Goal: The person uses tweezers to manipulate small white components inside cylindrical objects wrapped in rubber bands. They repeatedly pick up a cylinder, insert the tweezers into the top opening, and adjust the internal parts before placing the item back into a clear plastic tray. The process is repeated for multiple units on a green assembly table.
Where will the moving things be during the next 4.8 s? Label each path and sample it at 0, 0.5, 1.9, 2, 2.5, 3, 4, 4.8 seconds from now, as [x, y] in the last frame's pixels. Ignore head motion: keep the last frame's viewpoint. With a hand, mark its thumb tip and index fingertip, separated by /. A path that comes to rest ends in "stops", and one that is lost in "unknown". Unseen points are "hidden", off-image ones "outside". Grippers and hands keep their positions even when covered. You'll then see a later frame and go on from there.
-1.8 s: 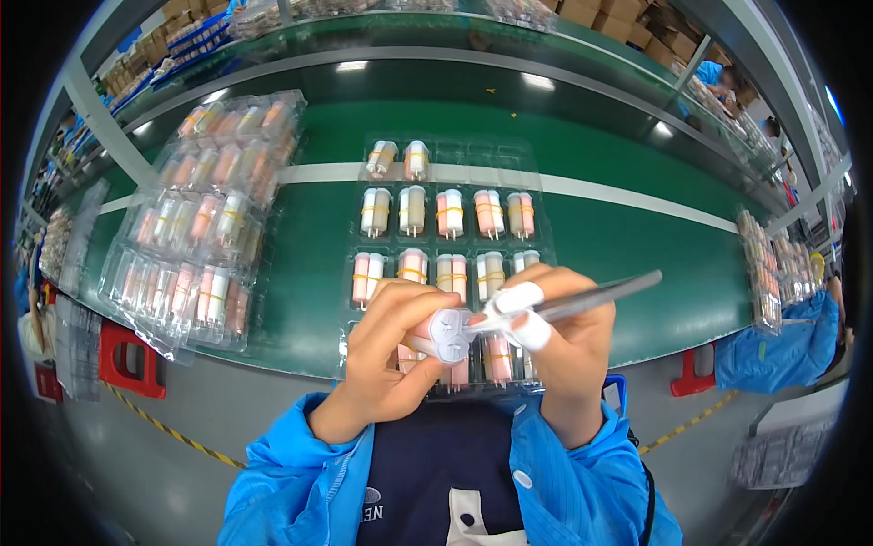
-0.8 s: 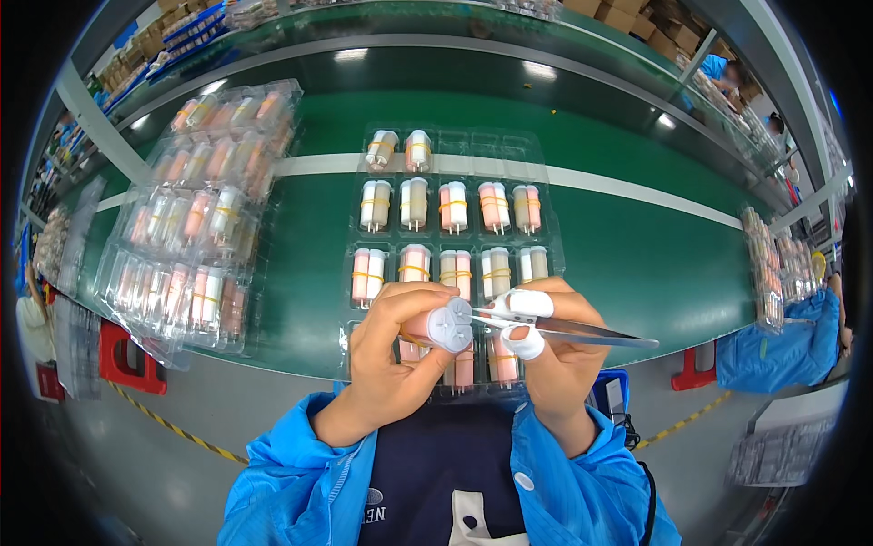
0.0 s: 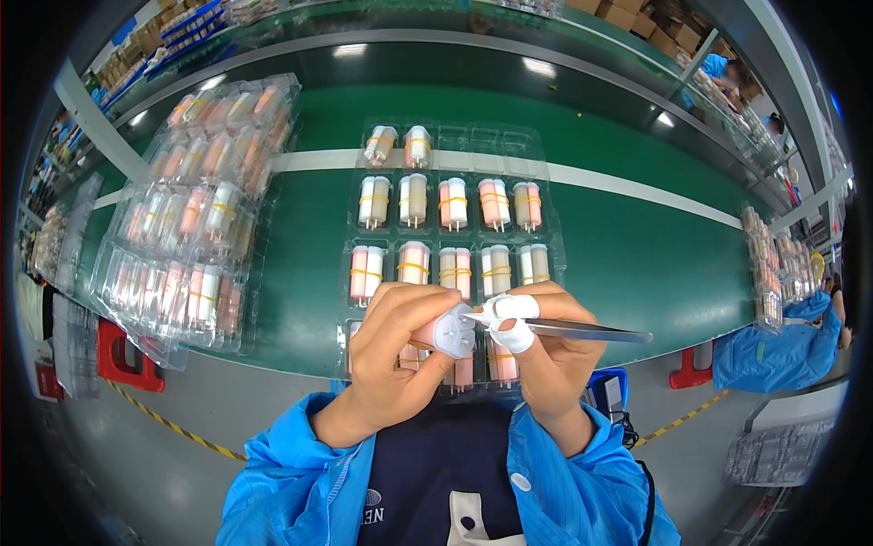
metal tweezers: [559, 328] [568, 301] [557, 331] [557, 329] [555, 323] [563, 317] [557, 322] [557, 325]
left hand: [457, 342]/[452, 294] [450, 342]/[467, 309] [442, 336]/[451, 296] [443, 336]/[452, 296] [439, 335]/[450, 295] [440, 339]/[457, 300] [466, 356]/[435, 296] [456, 341]/[448, 302]

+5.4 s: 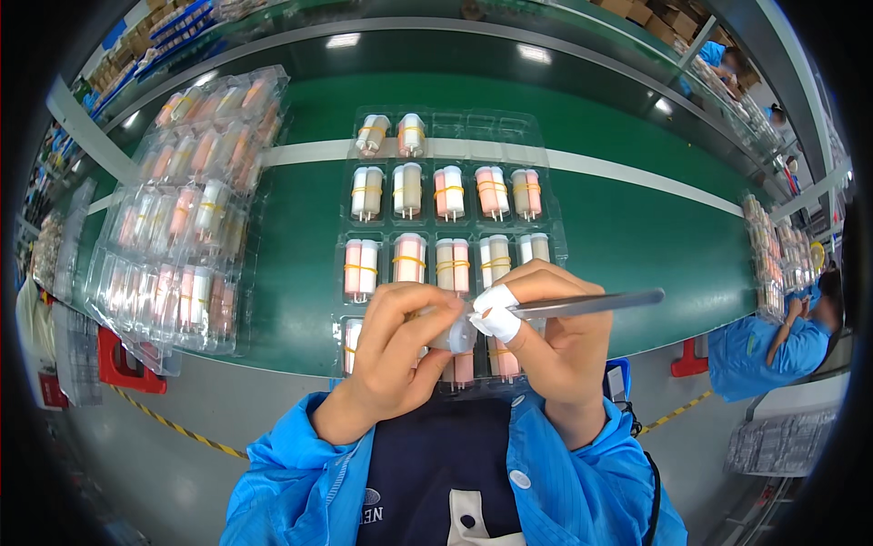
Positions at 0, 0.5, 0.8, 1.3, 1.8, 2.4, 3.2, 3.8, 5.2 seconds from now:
metal tweezers: [566, 306] [597, 288] [581, 298] [576, 302] [573, 305] [598, 291] [616, 279] stops
rubber-banded bundle of cylinders: [450, 330] [424, 309] [436, 317] [428, 335] [425, 337] [426, 341] [455, 336] [452, 334] [443, 335]
left hand: [448, 347]/[458, 307] [441, 343]/[429, 272] [421, 330]/[451, 279] [393, 322]/[467, 298] [387, 308]/[470, 302] [390, 325]/[471, 314] [464, 374]/[459, 312] [468, 370]/[468, 313] [472, 366]/[462, 309]
right hand: [491, 317]/[490, 300] [543, 299]/[547, 273] [527, 310]/[533, 282] [520, 317]/[528, 288] [517, 319]/[524, 291] [551, 293]/[556, 271] [592, 271]/[591, 260] stops

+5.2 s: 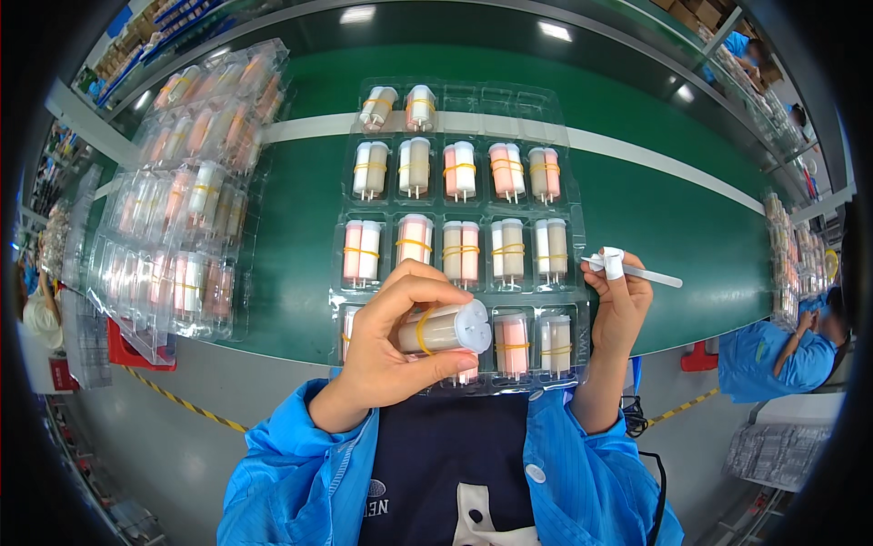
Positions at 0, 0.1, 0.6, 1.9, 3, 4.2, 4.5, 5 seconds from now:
metal tweezers: [633, 270] [633, 271] [634, 270] [626, 274] [622, 277] [615, 278] [605, 272] [596, 273]
rubber-banded bundle of cylinders: [445, 330] [445, 330] [450, 325] [384, 231] [463, 119] [460, 108] stops
rubber-banded bundle of cylinders: [186, 85] [186, 85] [186, 85] [186, 85] [186, 85] [198, 80] [182, 89] [138, 20]
left hand: [476, 365]/[467, 303] [475, 366]/[466, 302] [470, 362]/[466, 295] [385, 212]/[389, 176] [473, 102]/[438, 63] [195, 94]/[182, 87] [173, 99]/[166, 90] [122, 67]/[153, 35]
right hand: [610, 261]/[608, 250] [610, 262]/[608, 251] [608, 262]/[609, 251] [599, 264]/[599, 255] [595, 265]/[597, 257] [584, 267]/[592, 252] [574, 260]/[583, 248] [565, 262]/[570, 253]

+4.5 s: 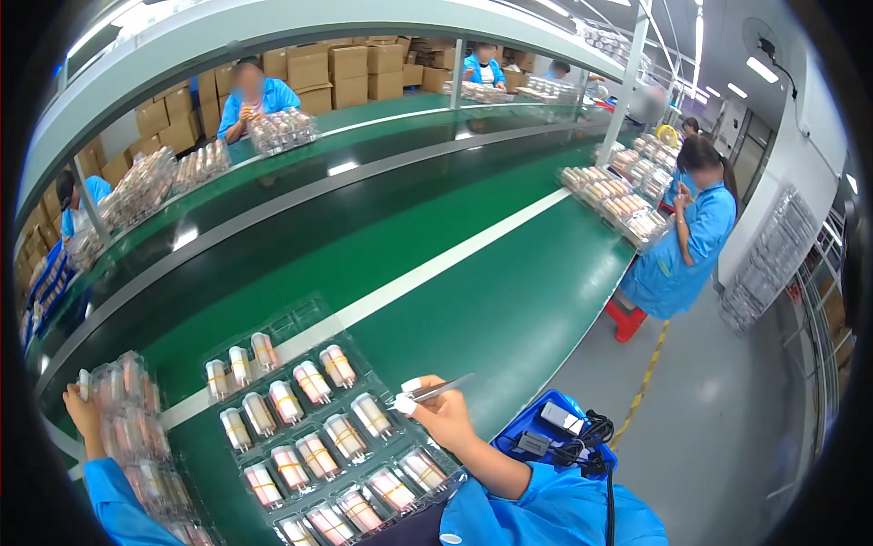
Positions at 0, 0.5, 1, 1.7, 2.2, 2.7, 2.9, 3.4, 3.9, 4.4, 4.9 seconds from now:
metal tweezers: [432, 392] [427, 398] [445, 419] [385, 485] [372, 483] [378, 479] [374, 479] [368, 454] [381, 477] [378, 474] [374, 472]
rubber-banded bundle of cylinders: [86, 385] [55, 373] [335, 494] [337, 508] [335, 509] [334, 509] [332, 509] [337, 506] [336, 509] [333, 507] [329, 505]
left hand: [83, 393]/[74, 385] [58, 400]/[61, 370] [355, 511]/[324, 475] [349, 527]/[326, 485] [343, 525]/[327, 485] [339, 523]/[328, 484] [340, 524]/[327, 485] [350, 519]/[332, 488] [350, 522]/[324, 490] stops
right hand: [401, 403]/[404, 389] [397, 409]/[397, 400] [417, 432]/[413, 414] [357, 508]/[347, 489] [350, 504]/[337, 486] [351, 496]/[343, 487] [350, 499]/[341, 490] [353, 493]/[340, 489] [354, 499]/[341, 484] [349, 494]/[337, 481] [344, 492]/[334, 479]

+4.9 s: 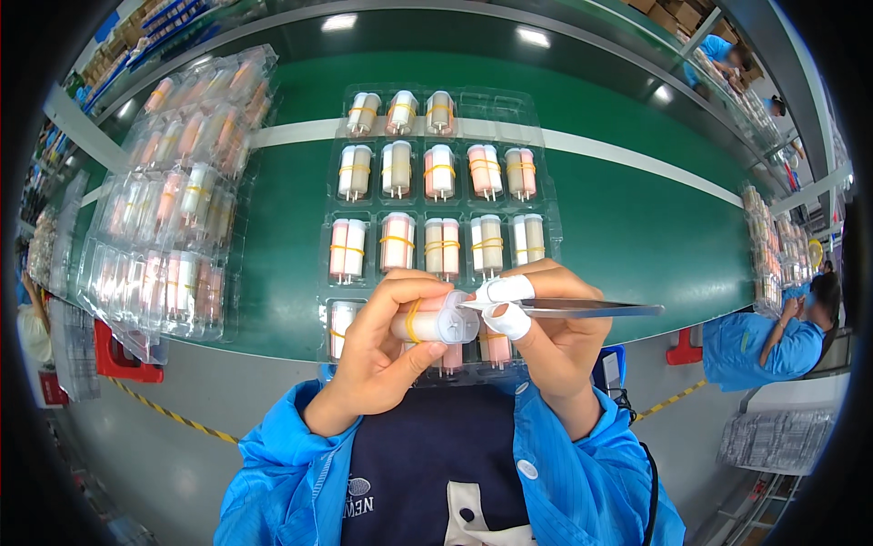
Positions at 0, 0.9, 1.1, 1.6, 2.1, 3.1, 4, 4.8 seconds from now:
metal tweezers: [562, 307] [567, 305] [554, 285] [559, 321] [558, 328] [553, 322] [565, 309] [551, 307]
left hand: [446, 348]/[448, 291] [445, 348]/[453, 301] [442, 347]/[455, 300] [454, 354]/[437, 289] [440, 341]/[446, 286] [436, 336]/[444, 284] [443, 335]/[433, 283] [436, 335]/[424, 292]

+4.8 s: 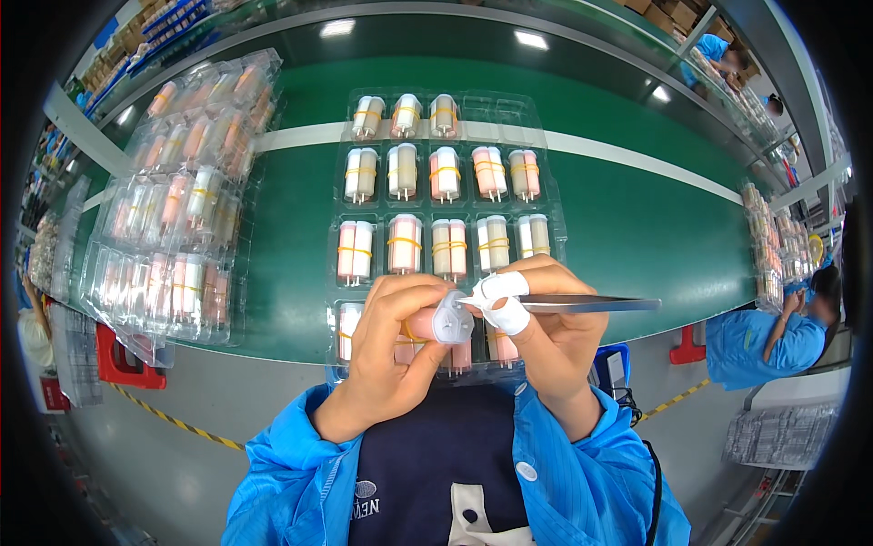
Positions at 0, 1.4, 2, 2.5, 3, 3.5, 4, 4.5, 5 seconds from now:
metal tweezers: [561, 303] [558, 315] [556, 312] [554, 306] [554, 306] [552, 261] [555, 300] [550, 302] [547, 298]
rubber-banded bundle of cylinders: [439, 319] [430, 324] [443, 318] [444, 317] [444, 318] [452, 336] [427, 314] [436, 319] [435, 319]
left hand: [446, 335]/[435, 292] [452, 336]/[428, 276] [442, 324]/[442, 278] [438, 327]/[442, 278] [437, 326]/[443, 279] [441, 336]/[456, 299] [449, 331]/[422, 286] [451, 336]/[441, 278] [449, 335]/[439, 281]

